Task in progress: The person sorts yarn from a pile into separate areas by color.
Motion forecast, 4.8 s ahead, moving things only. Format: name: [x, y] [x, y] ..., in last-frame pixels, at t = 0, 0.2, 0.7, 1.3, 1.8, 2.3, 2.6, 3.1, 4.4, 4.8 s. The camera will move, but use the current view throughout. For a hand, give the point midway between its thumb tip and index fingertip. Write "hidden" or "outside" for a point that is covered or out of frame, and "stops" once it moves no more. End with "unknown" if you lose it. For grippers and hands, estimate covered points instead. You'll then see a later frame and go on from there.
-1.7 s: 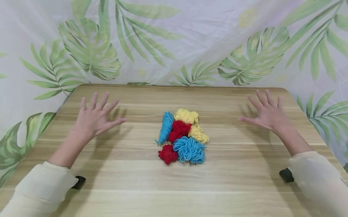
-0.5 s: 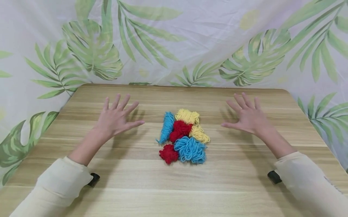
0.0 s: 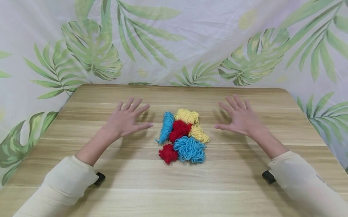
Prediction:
narrow blue yarn bundle: [166, 127] [166, 127] [166, 127] [166, 127] [166, 127] [166, 127] [163, 125] [160, 122] [144, 115] [135, 112]
left hand: [144, 115] [149, 115] [158, 118] [164, 122] [165, 124] [165, 123] [162, 121] [159, 120] [141, 115] [131, 112]
right hand: [211, 114] [208, 114] [200, 113] unknown

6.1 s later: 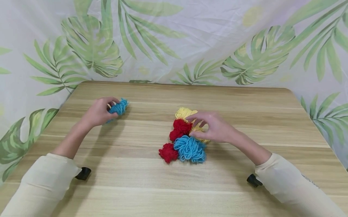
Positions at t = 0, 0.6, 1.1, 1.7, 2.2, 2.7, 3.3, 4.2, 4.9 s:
narrow blue yarn bundle: [117, 109] [109, 109] [104, 109] [98, 110] [100, 113] [105, 114] [108, 116] [108, 120] [110, 121]
large blue yarn bundle: [190, 149] [190, 149] [190, 149] [190, 149] [190, 150] [190, 150] [191, 145] [186, 138] [181, 132]
left hand: [114, 109] [106, 109] [100, 108] [94, 109] [96, 112] [102, 112] [105, 113] [106, 116] [106, 118]
right hand: [182, 127] [182, 131] [182, 139] [181, 146] [182, 147] [185, 144] [188, 139] [185, 132] [180, 126]

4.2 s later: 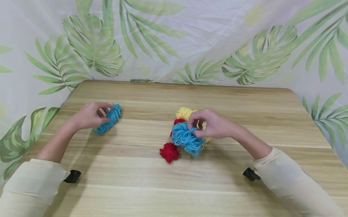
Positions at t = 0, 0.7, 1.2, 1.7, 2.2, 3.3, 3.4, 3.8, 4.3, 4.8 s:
large blue yarn bundle: [187, 138] [181, 132] [178, 129] [175, 126] [172, 125] [163, 121] [162, 120] [159, 119] [154, 118] [150, 117]
right hand: [186, 132] [181, 126] [177, 123] [173, 120] [169, 119] [161, 115] [160, 115] [157, 114] [152, 112] [147, 111]

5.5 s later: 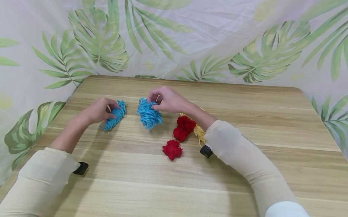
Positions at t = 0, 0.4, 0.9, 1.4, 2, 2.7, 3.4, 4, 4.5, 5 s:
large blue yarn bundle: [149, 113] [146, 112] [141, 113] [137, 113] [134, 113] [131, 114] stops
right hand: [145, 106] [142, 106] [138, 106] [134, 107] [132, 107] [130, 109] [130, 111] [133, 109] [141, 108] [149, 108]

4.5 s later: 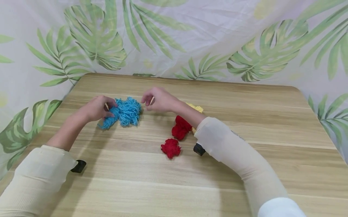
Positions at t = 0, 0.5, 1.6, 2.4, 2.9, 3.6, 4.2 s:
left hand: [110, 112] [110, 112] [110, 111] [111, 106] [118, 104] [132, 109] [141, 114]
right hand: [139, 107] [148, 107] [174, 108] [185, 106] [189, 106] [189, 109] [188, 111]

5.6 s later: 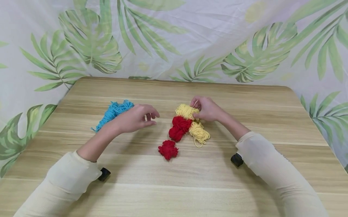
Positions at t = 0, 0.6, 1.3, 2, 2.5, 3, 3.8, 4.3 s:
compact yellow yarn bundle: [187, 112] [188, 108] [192, 100] [201, 97] [204, 96] stops
left hand: [151, 121] [155, 121] [169, 122] [182, 125] [187, 130] [190, 130] [187, 130] [186, 131]
right hand: [186, 111] [187, 107] [191, 100] [200, 97] [203, 97] [203, 96] [203, 93] [201, 93]

